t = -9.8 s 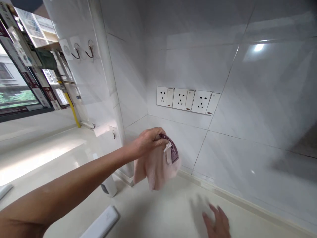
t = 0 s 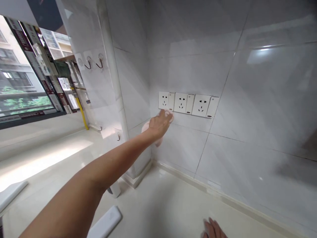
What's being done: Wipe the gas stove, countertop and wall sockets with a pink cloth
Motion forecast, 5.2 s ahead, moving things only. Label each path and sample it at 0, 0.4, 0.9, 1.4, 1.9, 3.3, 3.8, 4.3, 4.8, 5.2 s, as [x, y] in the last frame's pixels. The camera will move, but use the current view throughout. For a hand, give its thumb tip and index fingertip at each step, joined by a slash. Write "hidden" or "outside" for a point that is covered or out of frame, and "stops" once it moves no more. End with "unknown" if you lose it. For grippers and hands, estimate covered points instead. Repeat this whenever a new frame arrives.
pink cloth with purple trim: [158, 130] [164, 153] [167, 147] [179, 100] [181, 100] [187, 105] [184, 104] [182, 107] [183, 110] [180, 171]
left hand: [169, 125]/[171, 118] [164, 134]/[164, 131] [165, 134]/[170, 129] [133, 114]/[129, 104] [131, 114]/[130, 105] [128, 112]/[130, 107] [128, 111]/[131, 108] [129, 113]/[132, 109] [133, 114]/[135, 111] [126, 112]/[135, 110]

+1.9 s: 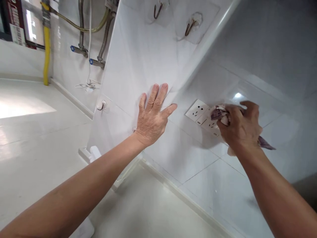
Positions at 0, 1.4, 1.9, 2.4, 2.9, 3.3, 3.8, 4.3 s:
pink cloth with purple trim: [227, 122] [224, 127] [223, 126] [218, 127] [217, 130] [183, 186] [141, 168] [159, 187]
left hand: [172, 113]/[176, 101] [176, 111]/[175, 104] [176, 110]/[174, 105] [174, 112]/[174, 107] [172, 114]/[174, 109] [166, 107]/[174, 109] [169, 107]/[173, 107] [167, 107]/[177, 101]
right hand: [218, 120]/[221, 111] [221, 130]/[216, 115] [218, 123]/[213, 113] [217, 123]/[213, 112] [218, 125]/[216, 115] [179, 173]/[177, 168] [143, 165]/[143, 158] [159, 169]/[160, 163]

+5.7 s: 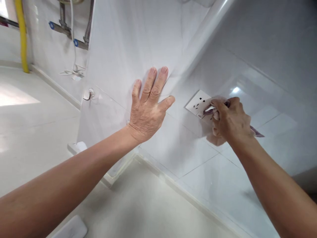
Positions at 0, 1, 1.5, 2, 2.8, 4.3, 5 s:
pink cloth with purple trim: [216, 123] [224, 128] [224, 127] [209, 123] [192, 137] [185, 121] [192, 137]
right hand: [217, 117]/[216, 104] [221, 117]/[218, 107] [218, 114]/[217, 103] [207, 119]/[208, 107] [193, 128]/[191, 121] [183, 115]/[185, 107] [192, 120]/[193, 115]

